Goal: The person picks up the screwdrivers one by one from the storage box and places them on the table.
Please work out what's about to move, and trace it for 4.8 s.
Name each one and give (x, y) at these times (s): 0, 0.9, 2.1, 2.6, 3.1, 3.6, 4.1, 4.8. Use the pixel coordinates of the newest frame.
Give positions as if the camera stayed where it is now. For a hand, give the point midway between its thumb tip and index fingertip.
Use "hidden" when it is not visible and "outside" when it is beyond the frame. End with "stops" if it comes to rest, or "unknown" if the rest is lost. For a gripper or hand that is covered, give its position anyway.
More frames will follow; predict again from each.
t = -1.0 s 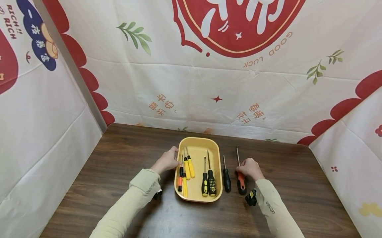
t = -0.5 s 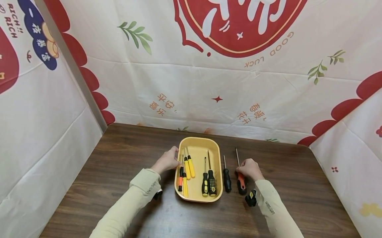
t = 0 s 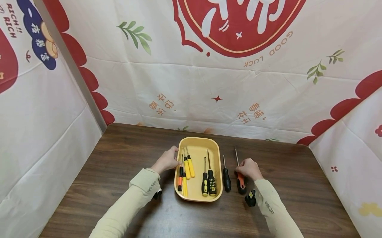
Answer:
right hand: (246, 170) (245, 170) (243, 171) (244, 170) (246, 169) (245, 165) (239, 156) (221, 157)

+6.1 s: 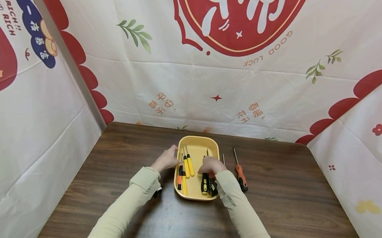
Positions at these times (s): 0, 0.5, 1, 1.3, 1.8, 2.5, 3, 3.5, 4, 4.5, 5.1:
black screwdriver with yellow patches: (205, 177) (204, 178) (203, 177) (203, 178) (202, 178) (200, 178) (200, 176) (202, 175) (204, 171) (207, 168) (216, 163)
right hand: (207, 171) (206, 172) (207, 175) (207, 175) (206, 175) (204, 176) (205, 175) (206, 171) (210, 168) (214, 164) (224, 158)

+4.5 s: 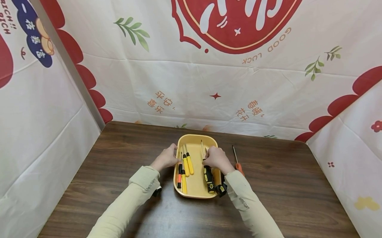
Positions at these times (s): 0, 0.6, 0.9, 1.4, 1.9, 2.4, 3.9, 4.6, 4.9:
black screwdriver with yellow patches: (207, 167) (215, 161) (223, 158) (235, 157) (245, 158) (252, 159) (256, 169) stops
right hand: (213, 162) (223, 156) (231, 154) (243, 153) (253, 153) (258, 156) (262, 168) stops

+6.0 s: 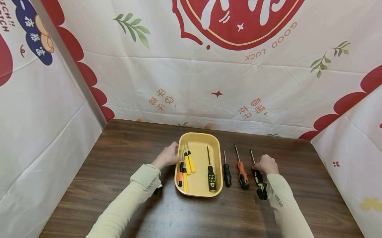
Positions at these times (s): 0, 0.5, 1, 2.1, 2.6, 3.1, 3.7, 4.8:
right hand: (261, 169) (261, 169) (261, 169) (250, 145) (238, 143) (223, 151) (215, 158) (213, 169)

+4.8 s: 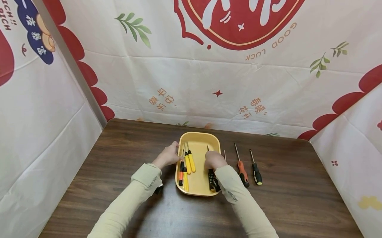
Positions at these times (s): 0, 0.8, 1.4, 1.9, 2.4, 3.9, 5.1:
black screwdriver with yellow dotted grip: (211, 172) (211, 172) (211, 173) (210, 173) (210, 173) (210, 170) (227, 158)
right hand: (214, 168) (214, 168) (215, 170) (214, 171) (214, 172) (214, 167) (235, 155)

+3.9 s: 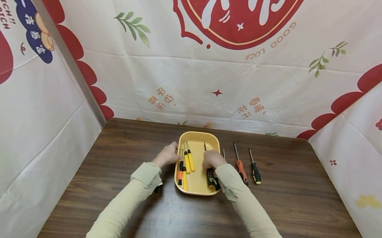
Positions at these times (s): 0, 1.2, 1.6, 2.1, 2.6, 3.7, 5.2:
black screwdriver with yellow dotted grip: (209, 169) (226, 158) (246, 155) (261, 159) (270, 164) (273, 169) (268, 170)
right hand: (213, 167) (234, 155) (253, 152) (269, 154) (276, 159) (278, 165) (274, 166)

